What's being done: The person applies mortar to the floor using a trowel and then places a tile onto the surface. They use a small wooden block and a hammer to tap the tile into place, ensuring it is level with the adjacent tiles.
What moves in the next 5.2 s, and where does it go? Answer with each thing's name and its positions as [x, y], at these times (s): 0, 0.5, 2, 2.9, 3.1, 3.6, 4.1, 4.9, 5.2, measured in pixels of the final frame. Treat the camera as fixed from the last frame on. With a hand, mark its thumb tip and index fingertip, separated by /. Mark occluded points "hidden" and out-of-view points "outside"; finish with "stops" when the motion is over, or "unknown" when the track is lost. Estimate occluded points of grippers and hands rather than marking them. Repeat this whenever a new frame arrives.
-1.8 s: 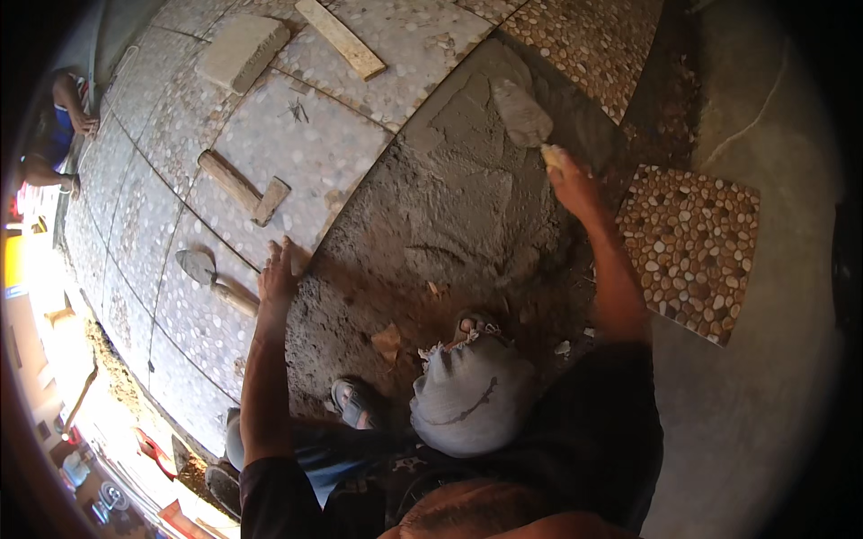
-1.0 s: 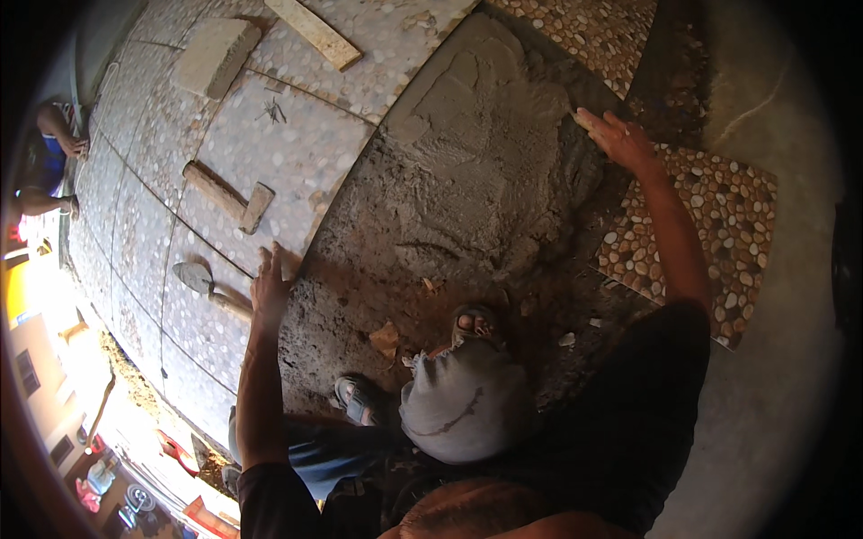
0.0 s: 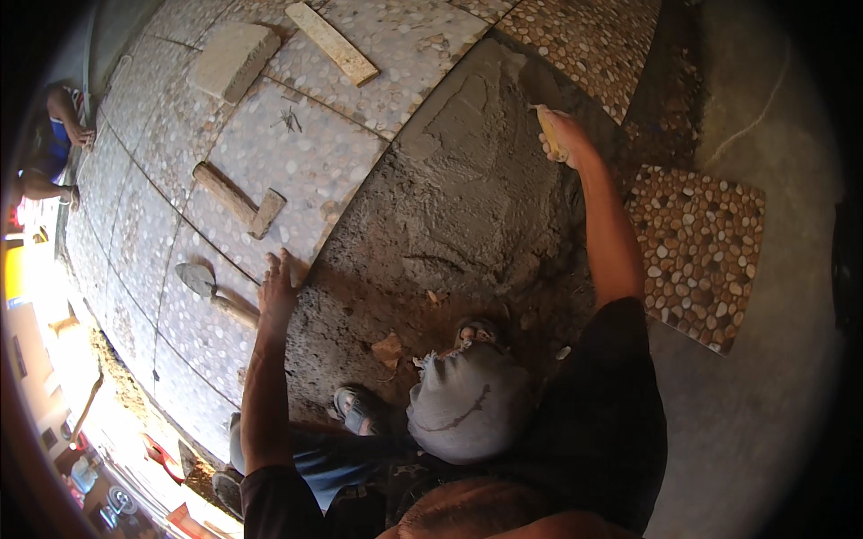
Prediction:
mortar-covered trowel with pale wooden handle: [526, 98] [535, 83] [585, 115] [613, 149] [612, 151] [613, 163] [525, 95] [501, 66] [547, 84]
right hand: [546, 110]/[542, 118] [547, 93]/[559, 98] [601, 126]/[608, 140] [630, 157]/[636, 161] [630, 163]/[634, 165] [627, 185]/[623, 188] [552, 108]/[549, 117] [507, 75]/[500, 85] [578, 118]/[578, 99]

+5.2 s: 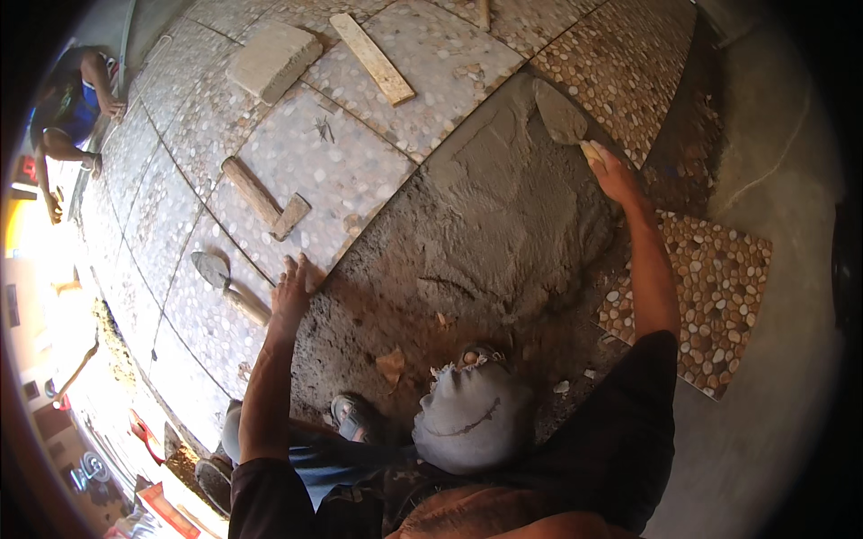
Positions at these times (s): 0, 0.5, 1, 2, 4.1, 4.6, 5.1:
mortar-covered trowel with pale wooden handle: [568, 124] [546, 109] [540, 106] [540, 111] [532, 106] [532, 106] [541, 98]
right hand: [594, 159]/[596, 141] [578, 133]/[578, 121] [558, 121]/[563, 116] [566, 119]/[562, 124] [554, 116]/[559, 109] [554, 112]/[562, 111] [556, 102]/[567, 96]

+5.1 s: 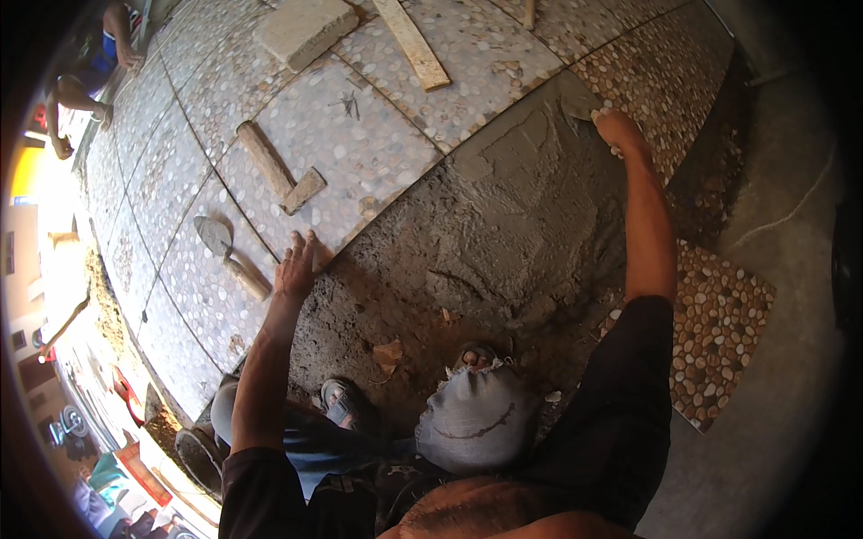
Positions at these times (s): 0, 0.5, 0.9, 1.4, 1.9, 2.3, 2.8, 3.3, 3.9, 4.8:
mortar-covered trowel with pale wooden handle: [581, 106] [574, 104] [585, 105] [599, 122] [581, 106] [582, 109] [579, 113] [581, 108] [587, 118] [579, 117]
right hand: [596, 113]/[608, 109] [588, 107]/[592, 120] [600, 115]/[606, 123] [615, 129]/[621, 137] [595, 109]/[599, 120] [598, 112]/[605, 122] [601, 129]/[606, 123] [597, 108]/[601, 117] [605, 132]/[608, 134] [592, 139]/[597, 137]

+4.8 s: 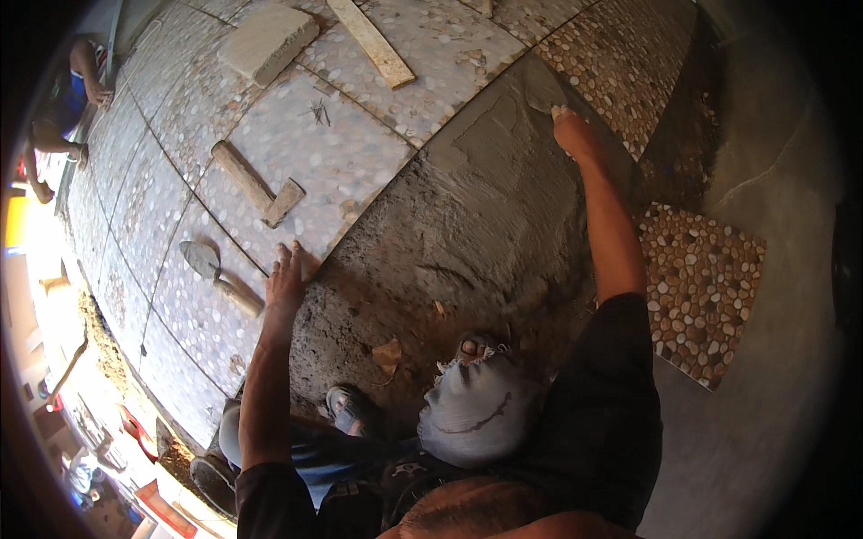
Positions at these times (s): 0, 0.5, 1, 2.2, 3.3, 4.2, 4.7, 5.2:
mortar-covered trowel with pale wooden handle: [546, 97] [574, 136] [528, 100] [544, 110] [554, 149] [515, 184] [461, 163] [463, 158]
left hand: [302, 278]/[296, 243] [303, 278]/[295, 244] [303, 278]/[296, 243] [304, 284]/[291, 245] [299, 272]/[296, 242] [325, 279]/[313, 274] [384, 331]/[367, 312] [380, 307]/[362, 287]
right hand: [561, 116]/[567, 114] [585, 148]/[586, 154] [543, 108]/[543, 110] [575, 128]/[576, 118] [581, 166]/[577, 161] [533, 236]/[540, 216] [461, 201]/[475, 179] [450, 193]/[471, 174]

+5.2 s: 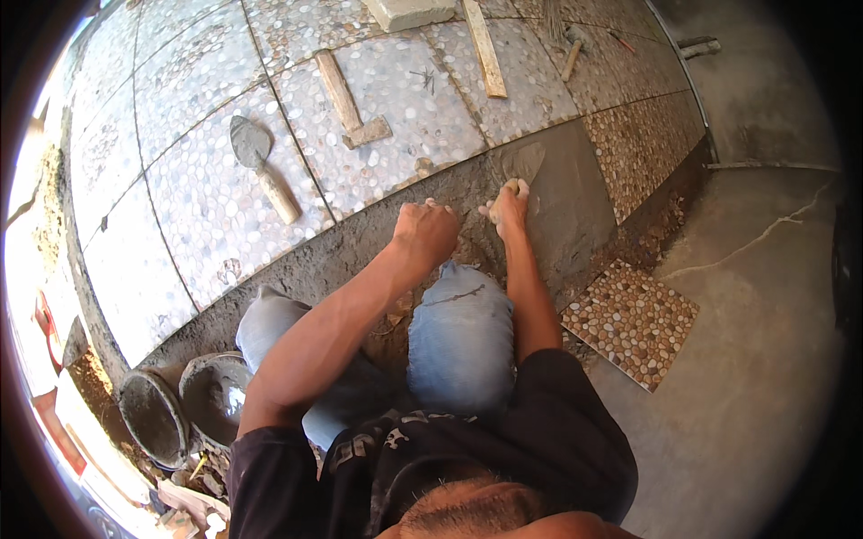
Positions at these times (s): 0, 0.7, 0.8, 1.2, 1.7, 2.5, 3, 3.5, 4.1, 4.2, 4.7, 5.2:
mortar-covered trowel with pale wooden handle: [522, 168] hidden hidden hidden hidden [555, 262] [571, 248] [581, 256] [615, 239] [605, 245] [601, 243] [559, 266]
left hand: [453, 245]/[440, 225] [453, 227]/[449, 222] [458, 222]/[454, 217] [471, 223]/[466, 212] [456, 230]/[451, 222] [438, 235]/[430, 207] [449, 246]/[442, 213] [441, 252]/[435, 218] [423, 253]/[420, 222] [431, 255]/[429, 224] [428, 262]/[427, 232] [434, 267]/[433, 234]
right hand: [505, 188]/[518, 182] [519, 209]/[523, 205] [528, 222]/[532, 219] [517, 204]/[519, 202] [522, 219]/[519, 220] [542, 295]/[553, 283] [561, 280]/[571, 270] [581, 280]/[579, 278] [603, 262]/[615, 257] [596, 270]/[608, 264] [589, 268]/[603, 260] [566, 303]/[578, 288]

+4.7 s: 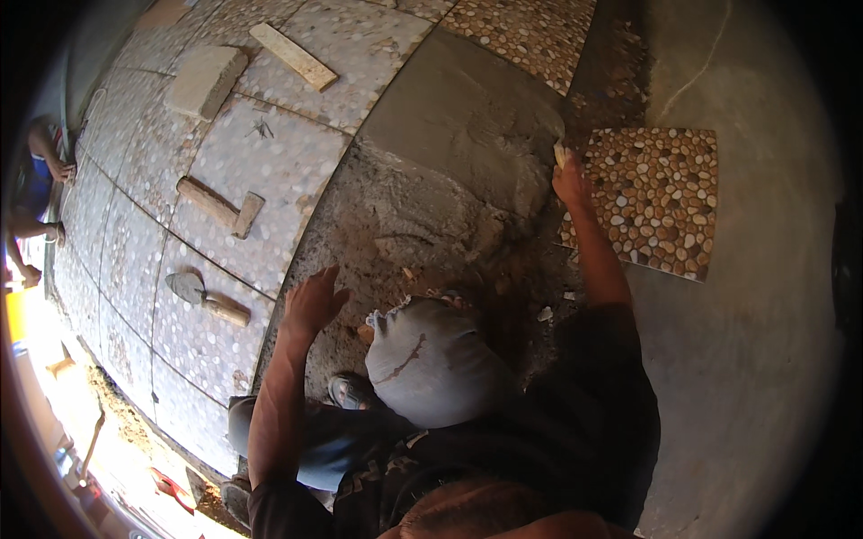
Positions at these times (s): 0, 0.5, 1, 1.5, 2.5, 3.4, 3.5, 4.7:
mortar-covered trowel with pale wooden handle: [554, 132] [525, 187] [533, 204] [564, 177] [514, 178] [456, 208] [462, 199] [425, 271]
left hand: [349, 294]/[336, 265] [351, 299]/[336, 268] [351, 302]/[336, 265] [347, 306]/[327, 270] [350, 305]/[328, 265] [319, 289]/[295, 254] [318, 286]/[294, 253] [246, 280]/[230, 264]
right hand: [559, 167]/[570, 149] [556, 221]/[560, 196] [543, 247]/[557, 224] [553, 211]/[562, 209] [522, 228]/[532, 204] [461, 273]/[474, 248] [462, 267]/[477, 243] [458, 265]/[453, 246]

